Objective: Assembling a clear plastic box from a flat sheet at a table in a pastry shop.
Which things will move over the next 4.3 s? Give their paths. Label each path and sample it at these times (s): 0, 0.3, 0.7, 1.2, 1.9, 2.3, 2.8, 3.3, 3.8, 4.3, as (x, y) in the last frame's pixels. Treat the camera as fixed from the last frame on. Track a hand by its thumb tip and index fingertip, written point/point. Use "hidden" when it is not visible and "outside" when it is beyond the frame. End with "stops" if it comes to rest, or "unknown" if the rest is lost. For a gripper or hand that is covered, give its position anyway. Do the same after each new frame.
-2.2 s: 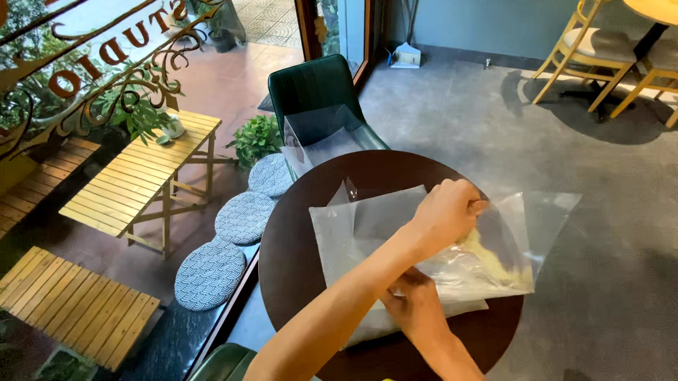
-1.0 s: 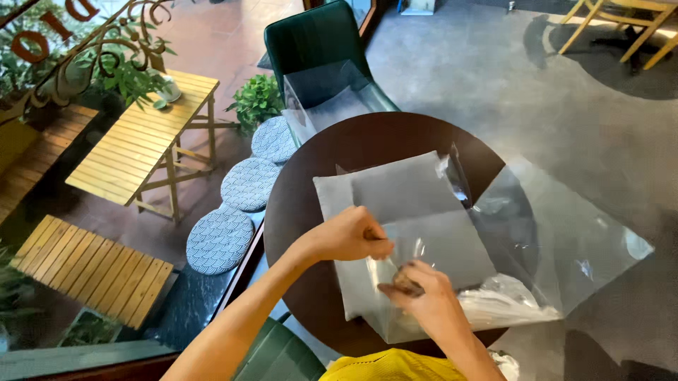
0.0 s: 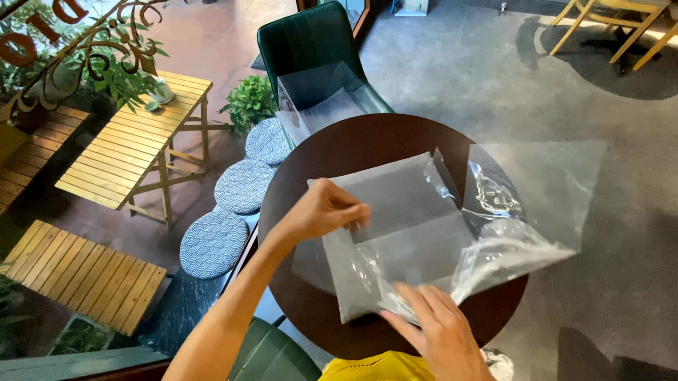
clear plastic box sheet: (456, 233) (443, 220) (439, 227) (420, 217) (418, 218) (412, 230) (426, 228) (437, 222) (428, 199) (415, 201)
thin crinkled protective film: (493, 256) (487, 221) (479, 221) (485, 201) (482, 188) (482, 200) (474, 210) (506, 195) (503, 188) (492, 195)
left hand: (371, 209)/(365, 227) (349, 192)/(353, 206) (341, 184)/(345, 193) (337, 190)/(340, 201) (331, 226)/(337, 234) (334, 264)/(338, 271) (377, 241)/(385, 241) (366, 225)/(385, 249) (353, 194)/(373, 220) (325, 222)/(339, 242)
right hand: (383, 314)/(396, 286) (421, 309)/(424, 325) (445, 322)/(428, 328) (408, 304)/(425, 295) (465, 225)/(468, 236) (499, 229)/(492, 238) (458, 231)/(486, 210) (514, 199)/(510, 214) (532, 173)/(507, 171) (488, 183)/(487, 177)

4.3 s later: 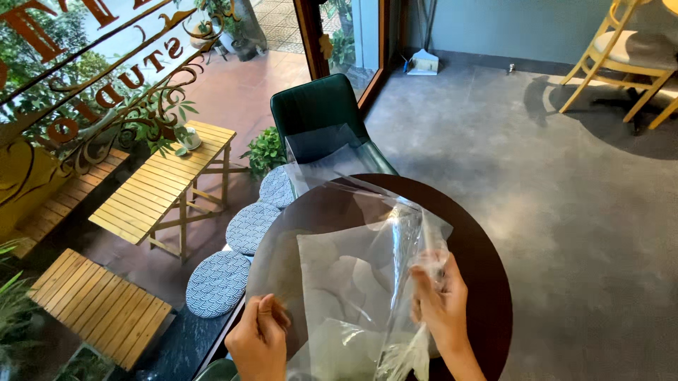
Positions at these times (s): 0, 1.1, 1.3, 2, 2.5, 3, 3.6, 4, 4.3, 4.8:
clear plastic box sheet: (350, 280) (352, 293) (358, 300) (370, 287) (361, 299) (378, 291) (388, 298) (389, 295) (403, 298) (436, 308)
thin crinkled protective film: (418, 280) (410, 309) (404, 326) (379, 368) (390, 363) (388, 354) (395, 373) outside stops
left hand: (268, 295)/(282, 313) (241, 327)/(266, 353) (232, 334)/(258, 355) (339, 339)/(329, 311) (379, 328)/(370, 309) (364, 297)/(359, 279) (389, 293)/(384, 291) (383, 295)/(382, 297) (370, 291)/(368, 298) (385, 293)/(385, 286)
right hand: (414, 269)/(416, 263) (408, 296)/(414, 310) (417, 301)/(419, 308) (390, 308)/(382, 309) (411, 305)/(392, 303) (410, 301)/(405, 297) (409, 296)/(400, 280) (395, 309)/(409, 290) (409, 306)/(411, 303) (417, 306)/(415, 318)

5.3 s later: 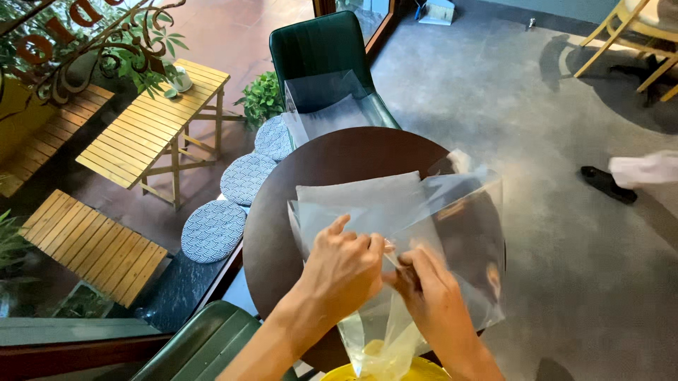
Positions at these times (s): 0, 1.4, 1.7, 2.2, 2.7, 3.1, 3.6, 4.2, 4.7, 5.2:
clear plastic box sheet: (403, 259) (377, 187) (384, 193) (386, 194) (401, 183) (348, 240) (358, 234) (394, 230) stops
thin crinkled protective film: (394, 333) (367, 216) (362, 213) (366, 210) (374, 207) (364, 215) (415, 193) (458, 216) (442, 223) (438, 224)
left hand: (376, 258)/(378, 251) (347, 99)/(334, 124) (343, 108)/(341, 110) (349, 117)/(355, 103) (336, 112)/(343, 117) (315, 140)/(314, 126) (337, 231)/(335, 222) (370, 223)/(344, 254) (373, 220)/(348, 255) (347, 215)/(354, 241)
right hand: (386, 272)/(404, 277) (373, 280)/(378, 269) (380, 288)/(370, 287) (349, 318)/(360, 314) (411, 286)/(391, 288) (356, 308)/(363, 278) (380, 223)/(390, 218) (389, 253)/(390, 252) (395, 249)/(374, 255) (393, 268)/(372, 267)

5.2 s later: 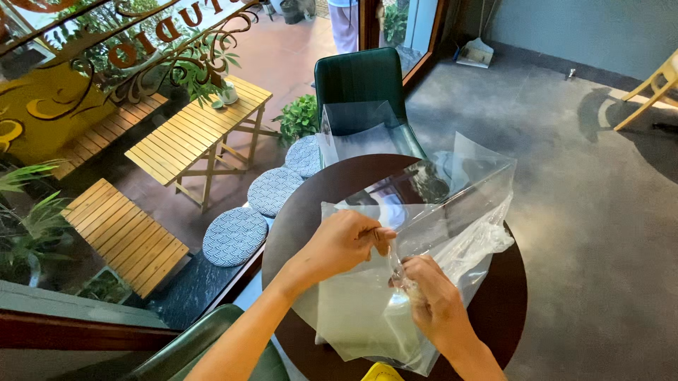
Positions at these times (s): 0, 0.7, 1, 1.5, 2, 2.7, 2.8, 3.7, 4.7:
clear plastic box sheet: (418, 252) (426, 261) (414, 259) (412, 244) (413, 242) (410, 242) (401, 243) (402, 230) (386, 250)
thin crinkled protective film: (466, 252) (486, 253) (469, 253) (468, 241) (461, 249) (463, 242) (464, 245) (452, 241) (487, 261)
left hand: (378, 231)/(382, 256) (372, 261)/(362, 276) (358, 241)/(350, 261) (359, 216)/(353, 236) (336, 197)/(343, 220) (332, 185)/(336, 203) (336, 186)/(339, 199) (329, 229)/(346, 236) (292, 217)/(307, 223)
right hand: (416, 289)/(396, 285) (397, 280)/(406, 289) (391, 301)/(392, 312) (396, 313)/(412, 303) (455, 310)/(432, 315) (428, 330)/(427, 338) (409, 341)/(406, 310) (443, 267)/(436, 268) (571, 274)/(569, 279)

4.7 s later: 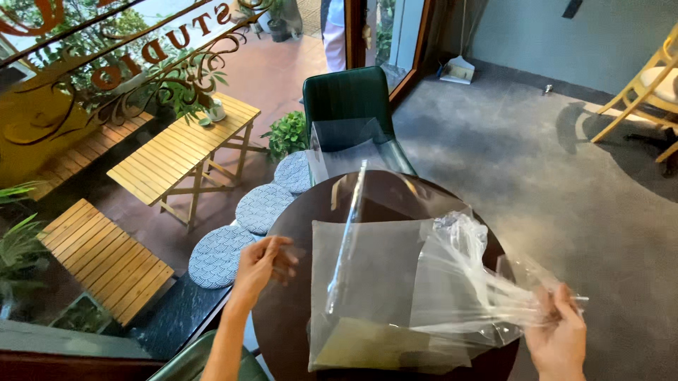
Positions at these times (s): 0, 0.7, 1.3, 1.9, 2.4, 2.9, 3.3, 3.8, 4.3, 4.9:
clear plastic box sheet: (376, 270) (375, 279) (377, 281) (383, 277) (386, 279) (390, 275) (392, 280) (383, 275) (388, 262) (390, 260)
thin crinkled protective film: (477, 277) (496, 312) (476, 294) (456, 295) (471, 288) (474, 298) (484, 288) (497, 292) (502, 296) (465, 326)
left hand: (279, 239)/(294, 245) (255, 260)/(267, 269) (262, 280)/(262, 282) (308, 310)/(304, 315) (328, 319)/(307, 295) (327, 315)/(307, 290) (322, 301)/(306, 276) (311, 275)/(301, 255) (311, 254)/(304, 236) (415, 365)/(412, 305)
right hand: (558, 289)/(557, 294) (546, 313)/(545, 290) (497, 311)/(504, 302) (471, 283)/(456, 294) (498, 277)/(487, 275) (471, 312)/(471, 304) (486, 299)/(491, 294) (512, 295)/(521, 296) (517, 300)/(519, 297) (463, 321)/(459, 320)

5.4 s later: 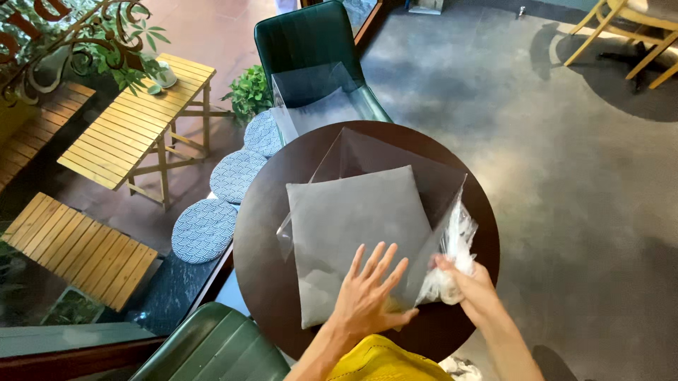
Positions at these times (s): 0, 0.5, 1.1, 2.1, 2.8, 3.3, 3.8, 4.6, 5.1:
clear plastic box sheet: (373, 217) (376, 202) (373, 209) (375, 215) (370, 224) (367, 222) (357, 221) (315, 210) (332, 209)
thin crinkled protective film: (450, 259) (441, 236) (446, 236) (433, 241) (443, 249) (472, 256) (506, 267) (573, 245) (482, 279)
left hand: (417, 311)/(407, 260) (379, 264)/(383, 229) (387, 268)/(376, 227) (348, 253)/(343, 267) (324, 237)/(330, 245) (314, 238)/(322, 249) (282, 241)/(289, 251) (265, 244)/(273, 257) (277, 263)/(276, 256)
right hand: (436, 259)/(433, 258) (431, 252)/(430, 234) (437, 234)/(435, 224) (407, 250)/(415, 238) (425, 269)/(424, 258) (460, 279)/(461, 270) (511, 283)/(508, 283) (582, 261)/(583, 249) (476, 256)/(480, 263)

